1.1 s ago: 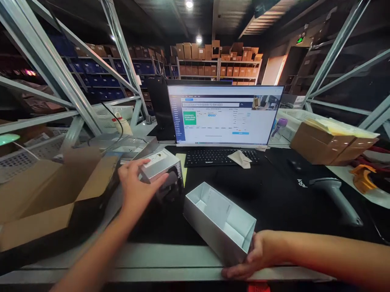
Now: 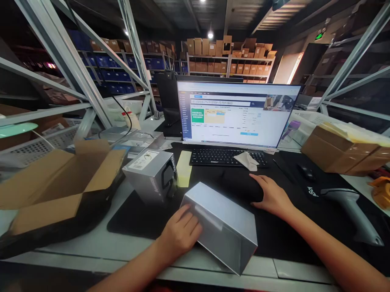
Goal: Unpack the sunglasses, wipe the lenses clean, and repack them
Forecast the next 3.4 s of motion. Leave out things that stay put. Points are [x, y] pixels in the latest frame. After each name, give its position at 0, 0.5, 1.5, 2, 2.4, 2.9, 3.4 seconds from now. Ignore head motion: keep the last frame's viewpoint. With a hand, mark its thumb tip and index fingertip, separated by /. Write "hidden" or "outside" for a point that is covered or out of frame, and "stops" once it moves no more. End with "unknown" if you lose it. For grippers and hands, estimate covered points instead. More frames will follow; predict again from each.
silver inner box tray: [221, 225] [222, 204] [212, 182] [216, 190] stops
black zippered glasses case: [243, 187] [261, 152] [246, 172] [249, 170] stops
left hand: [197, 221]/[197, 230] [205, 219]/[209, 220] [200, 196]/[201, 199] [203, 201]/[201, 206] stops
right hand: [255, 200]/[249, 175] [264, 170]/[277, 146] [260, 183]/[252, 162] [266, 177]/[261, 165] [264, 189]/[256, 188] [259, 187]/[260, 193] [257, 187]/[256, 191]

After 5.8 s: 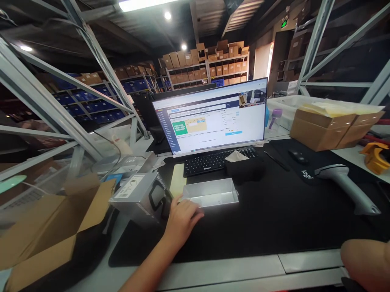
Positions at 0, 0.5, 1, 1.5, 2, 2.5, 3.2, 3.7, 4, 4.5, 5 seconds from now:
silver inner box tray: [210, 193] [204, 182] [210, 172] [200, 168] stops
black zippered glasses case: [244, 168] [242, 169] [258, 151] [216, 184] [218, 197] [215, 194] [196, 191] [203, 195] [217, 204] [217, 214] [220, 210]
yellow-framed sunglasses: hidden hidden hidden hidden hidden hidden hidden [202, 184] [214, 194] [213, 201] [219, 192]
white protective sleeve: hidden hidden hidden hidden hidden hidden [191, 190] [204, 184] [215, 193] [213, 201] [222, 192]
left hand: [201, 211]/[199, 212] [198, 198]/[199, 198] [210, 185]/[211, 179] [209, 207]/[214, 186] [217, 218]/[208, 188] [213, 200]/[204, 185] [173, 182]/[190, 181] [209, 207]/[204, 189] [223, 218]/[222, 201] [227, 219]/[223, 205] [226, 214]/[224, 205]

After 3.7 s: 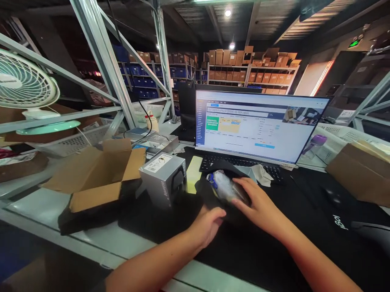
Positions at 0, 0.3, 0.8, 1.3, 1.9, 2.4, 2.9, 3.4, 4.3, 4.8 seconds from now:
black zippered glasses case: [221, 197] [232, 212] [227, 221] [232, 219] [241, 214] stops
yellow-framed sunglasses: [224, 187] [231, 200] [227, 207] [238, 202] [253, 176] [220, 186] [219, 181] [243, 183] [237, 181] [234, 186]
white protective sleeve: [225, 187] [232, 200] [227, 207] [241, 202] [255, 177] [221, 187] [219, 182] [242, 184] [236, 181] [234, 186]
small clear plastic packet: hidden hidden hidden hidden hidden [240, 197] [283, 203] hidden hidden [292, 210]
left hand: [227, 212]/[224, 191] [239, 230]/[239, 211] [239, 232]/[235, 215] [239, 226]/[237, 216] [232, 211]/[227, 197] [223, 200]/[213, 182] [219, 194]/[211, 178] [230, 210]/[216, 178] [215, 191]/[215, 181] [224, 200]/[222, 189]
right hand: [233, 201]/[230, 182] [239, 209]/[237, 198] [232, 219]/[230, 206] [246, 210]/[244, 205] [259, 173]/[255, 171] [239, 190]/[232, 181] [272, 181]/[272, 174] [251, 187]/[248, 173] [246, 185]/[245, 179] [242, 188]/[242, 185]

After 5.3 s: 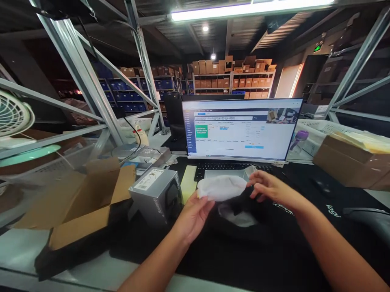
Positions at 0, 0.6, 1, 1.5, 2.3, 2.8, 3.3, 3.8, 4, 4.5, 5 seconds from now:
yellow-framed sunglasses: [222, 187] [220, 184] [211, 174] [213, 174] [228, 176] [245, 182] [238, 162] [232, 166] [227, 168] [206, 149] [206, 148]
white protective sleeve: [222, 187] [236, 181] [238, 177] [241, 189] [273, 212] [282, 204] [269, 184] [261, 183] [247, 181] [253, 196] [253, 196]
left hand: [209, 195]/[207, 186] [202, 189]/[204, 186] [192, 186]/[195, 177] [192, 188]/[195, 175] [210, 209]/[212, 199] [237, 200]/[234, 172] [225, 172]/[220, 162] [225, 176]/[221, 168] [224, 176]/[219, 166] [202, 159]/[194, 154] [198, 157]/[192, 153]
right hand: [251, 185]/[250, 182] [261, 171]/[262, 173] [265, 178]/[265, 178] [265, 203]/[271, 205] [260, 174]/[254, 185] [275, 182]/[281, 199] [267, 184]/[263, 188] [275, 173]/[262, 165] [251, 182]/[248, 192] [257, 183]/[253, 182] unknown

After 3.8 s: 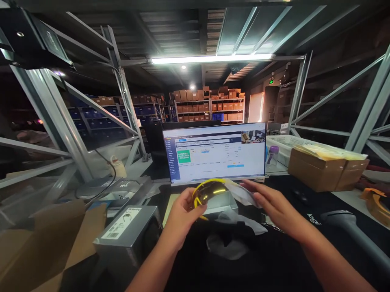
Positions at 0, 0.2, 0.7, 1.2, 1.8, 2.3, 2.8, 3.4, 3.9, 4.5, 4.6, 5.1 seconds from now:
yellow-framed sunglasses: [214, 192] [211, 194] [188, 178] [188, 177] [203, 188] [204, 198] [217, 200] [223, 203] [219, 200] [219, 197] [222, 204] [220, 203]
white protective sleeve: [244, 206] [231, 205] [242, 220] [240, 221] [238, 224] stops
light gray cleaning cloth: [240, 192] [240, 192] [240, 192] [240, 192] [241, 191] [229, 202] [207, 228] [227, 212] [220, 214] [221, 209] [232, 203] [227, 209]
left hand: [209, 204]/[204, 195] [208, 205]/[202, 194] [184, 190]/[176, 184] [179, 188]/[173, 184] [193, 197]/[189, 191] [193, 208]/[193, 191] [214, 220]/[207, 191] [220, 224]/[214, 197] [216, 219]/[209, 193] [214, 218]/[210, 192] [216, 220]/[215, 193] [215, 220]/[215, 194]
right hand: [254, 194]/[242, 186] [234, 206]/[233, 217] [243, 205]/[240, 204] unknown

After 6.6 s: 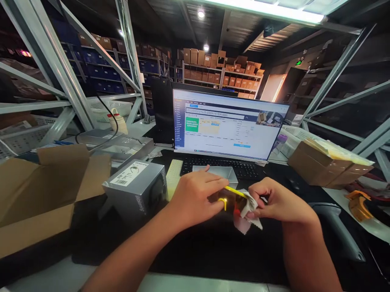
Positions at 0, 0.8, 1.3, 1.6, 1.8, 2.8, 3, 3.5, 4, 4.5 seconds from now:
yellow-framed sunglasses: [233, 200] [235, 193] [210, 160] [225, 171] [228, 171] [221, 170] [229, 181] [231, 182] [230, 181] [226, 183]
light gray cleaning cloth: [247, 212] [261, 203] [254, 164] [224, 191] [226, 193] [227, 186] [245, 181] [246, 179] [244, 184] [245, 173]
left hand: [217, 195]/[231, 187] [211, 189]/[222, 179] [200, 172]/[201, 155] [216, 183]/[215, 164] [223, 186]/[220, 167] [222, 187]/[220, 160] [222, 194]/[231, 166] [221, 194]/[234, 167] [219, 193]/[235, 166] [205, 187]/[231, 173]
right hand: [246, 216]/[268, 207] [261, 203]/[278, 196] [266, 162]/[257, 163] [219, 187]/[234, 203] [225, 187]/[240, 203] [224, 185]/[240, 196] [244, 171]/[253, 184] [243, 169]/[252, 182] [241, 171]/[249, 183] [244, 177]/[260, 188]

